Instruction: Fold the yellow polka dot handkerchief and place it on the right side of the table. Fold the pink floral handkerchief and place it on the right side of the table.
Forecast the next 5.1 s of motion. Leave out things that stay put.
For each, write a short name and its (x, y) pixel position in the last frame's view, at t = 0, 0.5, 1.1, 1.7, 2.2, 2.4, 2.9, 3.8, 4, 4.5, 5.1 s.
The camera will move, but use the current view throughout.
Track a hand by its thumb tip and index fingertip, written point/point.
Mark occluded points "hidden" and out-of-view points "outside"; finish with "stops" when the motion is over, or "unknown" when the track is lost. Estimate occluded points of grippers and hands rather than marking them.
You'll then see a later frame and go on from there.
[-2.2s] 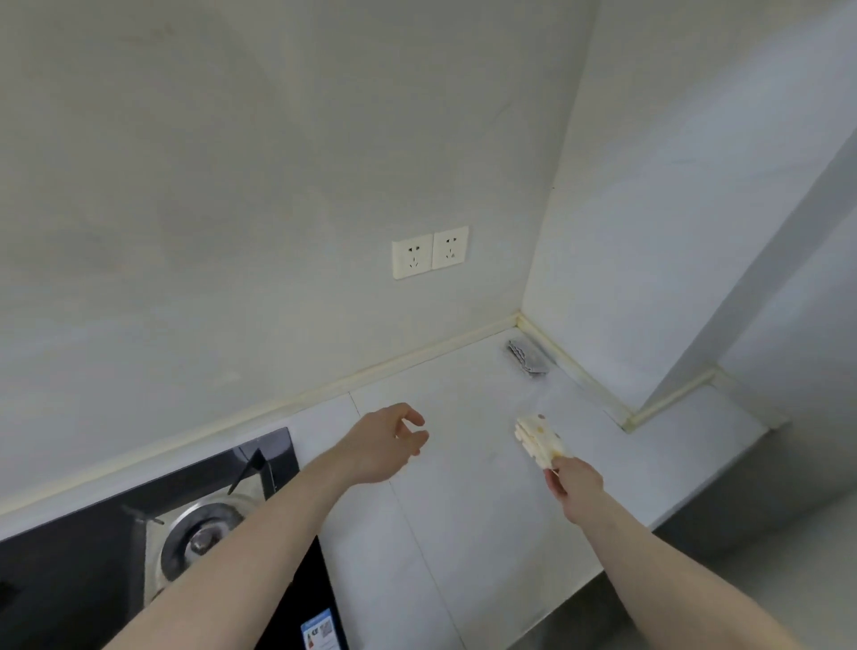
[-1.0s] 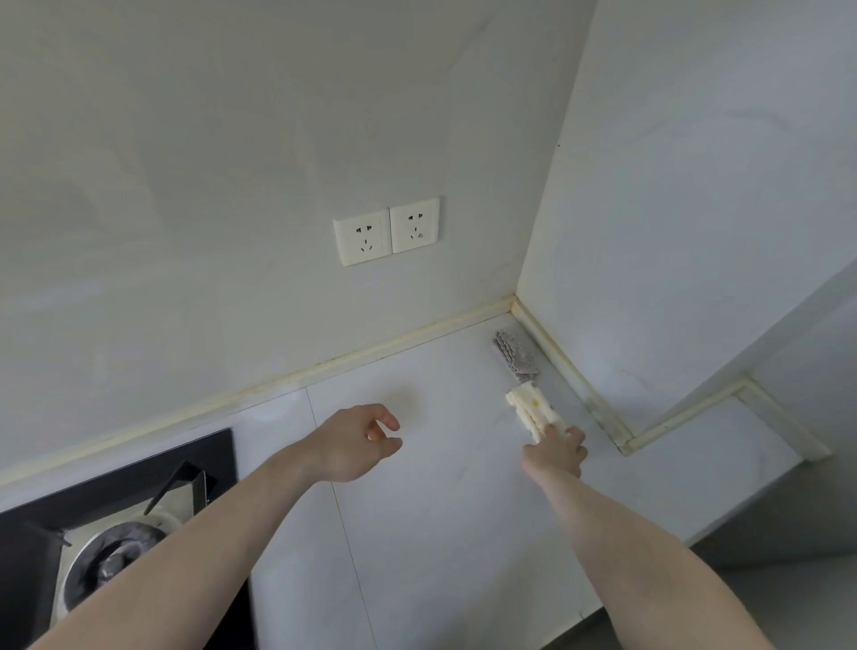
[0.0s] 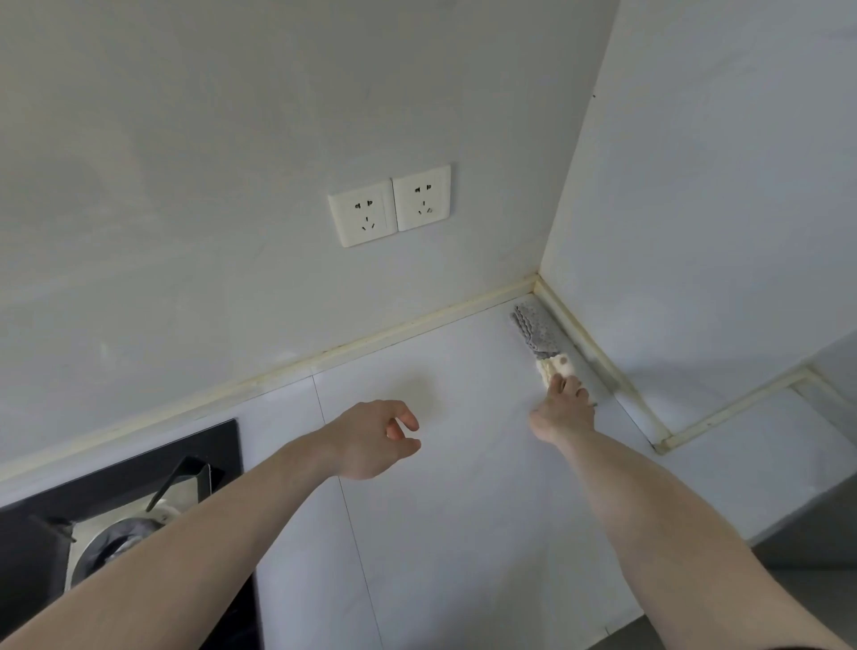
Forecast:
left hand: (419, 435)/(417, 428) (415, 426)/(413, 419) (372, 440)/(375, 428) outside outside outside outside outside outside outside outside
right hand: (546, 407)/(560, 384) (530, 389)/(558, 365) (487, 398)/(499, 368) outside outside outside outside outside outside outside outside

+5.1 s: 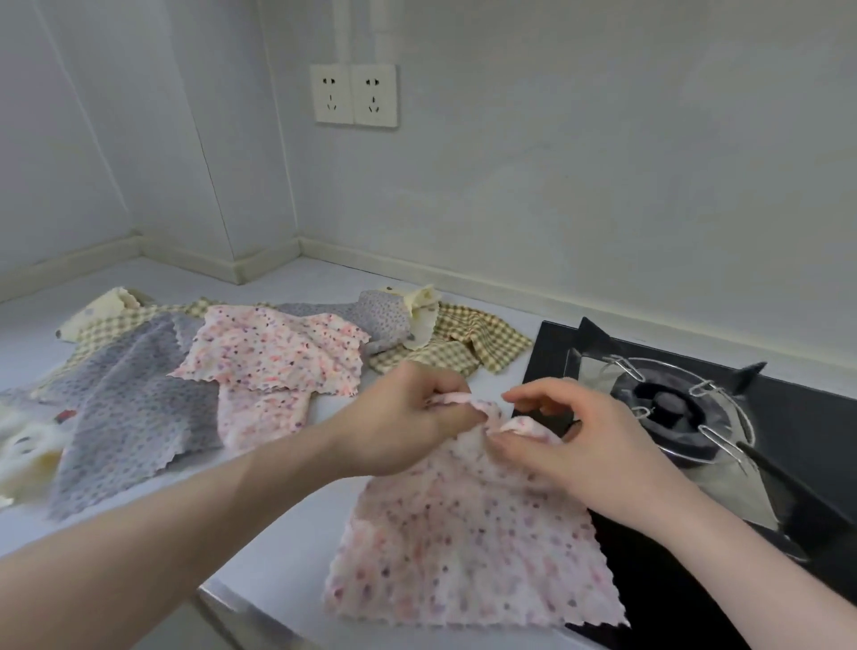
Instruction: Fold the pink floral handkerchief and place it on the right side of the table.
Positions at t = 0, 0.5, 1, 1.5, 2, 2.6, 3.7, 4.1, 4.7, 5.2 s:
pink floral handkerchief: (471, 525) (470, 501) (435, 610) (479, 626) (585, 599) (600, 557) (604, 638) (586, 590) (540, 579) (523, 569)
left hand: (487, 405)/(444, 426) (453, 424)/(417, 440) unknown
right hand: (488, 440)/(500, 399) (620, 473)/(627, 546) (691, 649)/(689, 644) outside (841, 620)/outside (781, 519)/(792, 583) outside outside (576, 546)/(590, 542) (525, 526)/(526, 512)

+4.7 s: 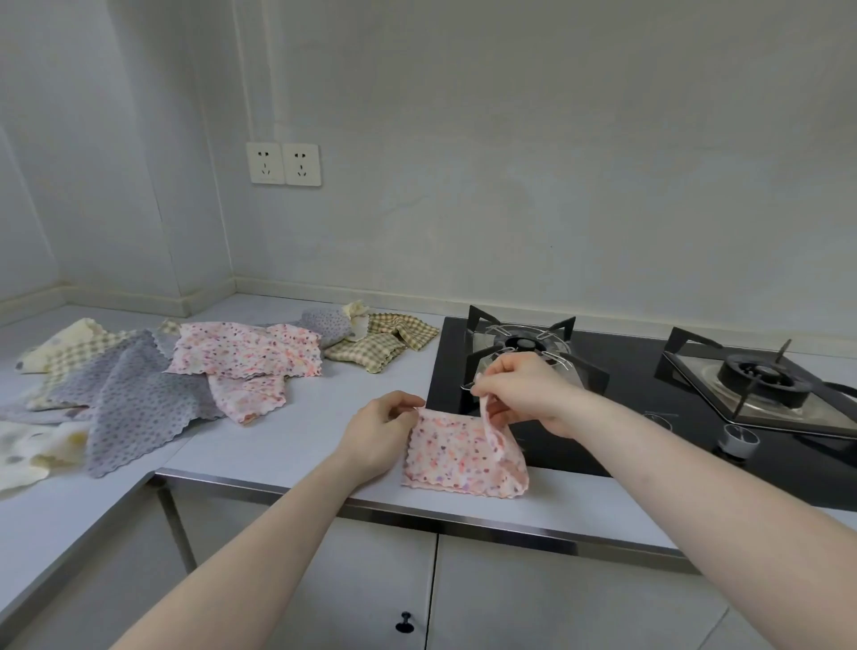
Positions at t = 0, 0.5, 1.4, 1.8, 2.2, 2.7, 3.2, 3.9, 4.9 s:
pink floral handkerchief: (466, 454) (448, 450) (451, 437) (455, 446) (461, 450) (466, 439) (472, 395) (707, 211) outside
left hand: (409, 412)/(424, 404) (405, 405)/(423, 403) (410, 416)/(416, 411) (410, 430)/(417, 443) (450, 445)/(422, 417) (447, 449)/(432, 432) (439, 445)/(432, 437) (613, 289)/(590, 319) outside
right hand: (476, 391)/(482, 388) (449, 396)/(449, 391) (486, 427)/(486, 420) (495, 464)/(490, 461) (486, 465)/(484, 464) (483, 458)/(486, 433) (490, 465)/(494, 438) (710, 332)/(702, 328) outside

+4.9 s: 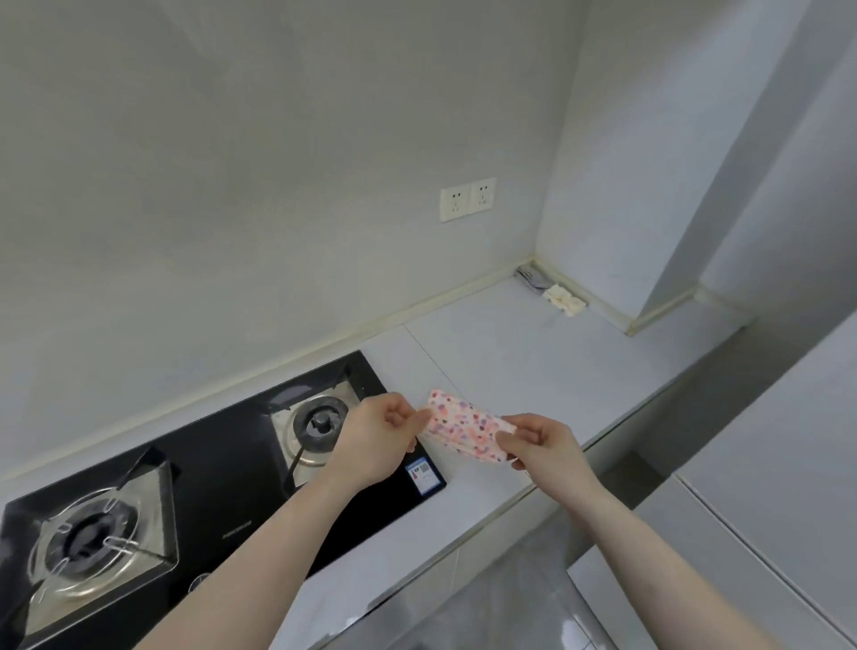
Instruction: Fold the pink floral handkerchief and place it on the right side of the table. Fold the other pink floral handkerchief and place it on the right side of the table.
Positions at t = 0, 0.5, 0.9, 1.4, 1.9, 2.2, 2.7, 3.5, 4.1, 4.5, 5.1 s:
pink floral handkerchief: (469, 428) (550, 354) (593, 326) (604, 311) (606, 309) (609, 307) hidden hidden hidden hidden hidden
left hand: (426, 409)/(414, 431) (476, 343)/(471, 354) (516, 318)/(514, 321) (525, 303)/(523, 306) (515, 318)/(513, 321) (482, 338)/(481, 338) (314, 533)/(303, 518) outside outside outside outside
right hand: (500, 435)/(496, 425) (569, 375)/(567, 372) (601, 341)/(602, 339) (612, 327)/(618, 323) (585, 334)/(594, 325) (539, 337)/(533, 323) (350, 470)/(323, 447) outside outside outside outside

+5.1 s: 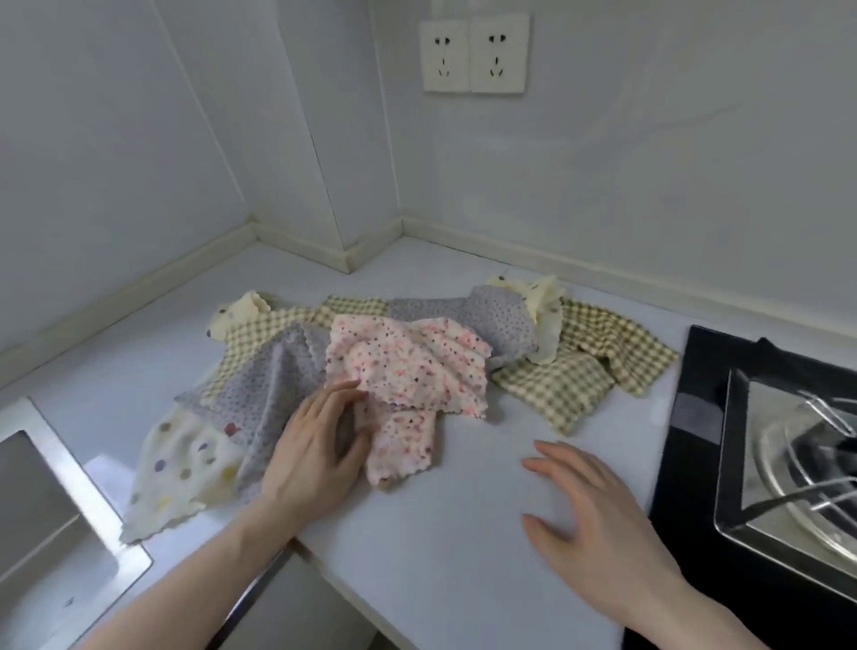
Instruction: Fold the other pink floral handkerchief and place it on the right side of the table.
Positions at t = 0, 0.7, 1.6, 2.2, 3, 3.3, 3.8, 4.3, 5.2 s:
pink floral handkerchief: (408, 363) (423, 455) outside outside (611, 604) outside outside (592, 603) (563, 589)
left hand: (370, 430)/(365, 401) (366, 462)/(371, 446) unknown
right hand: (526, 516)/(520, 462) (505, 567)/(527, 486) outside outside outside outside outside outside (615, 592)/(626, 563)

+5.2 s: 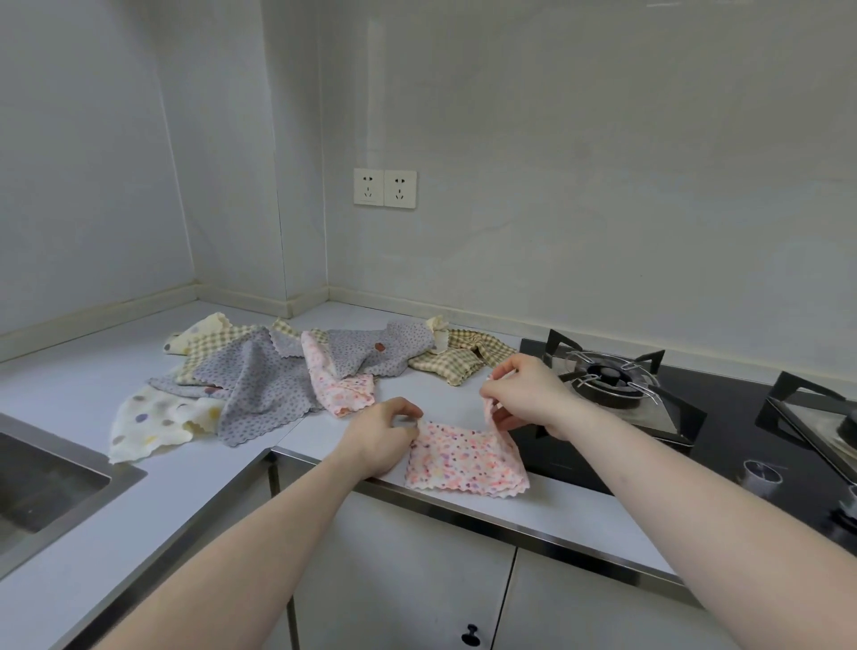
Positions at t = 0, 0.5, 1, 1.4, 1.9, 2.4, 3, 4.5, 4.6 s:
pink floral handkerchief: (467, 457) (452, 461) (452, 456) (446, 450) (437, 437) (436, 442) (441, 441) outside outside
left hand: (412, 426)/(422, 413) (402, 423)/(418, 412) (430, 430)/(419, 417) (416, 427)/(410, 415) (398, 419)/(407, 412) (390, 430)/(410, 437) (417, 435)/(410, 427) (825, 310)/(800, 305) outside
right hand: (488, 392)/(492, 382) (433, 406)/(438, 394) (473, 438)/(484, 417) (471, 431)/(471, 422) (472, 421)/(467, 419) (464, 457)/(465, 457) (467, 462)/(477, 458) outside outside

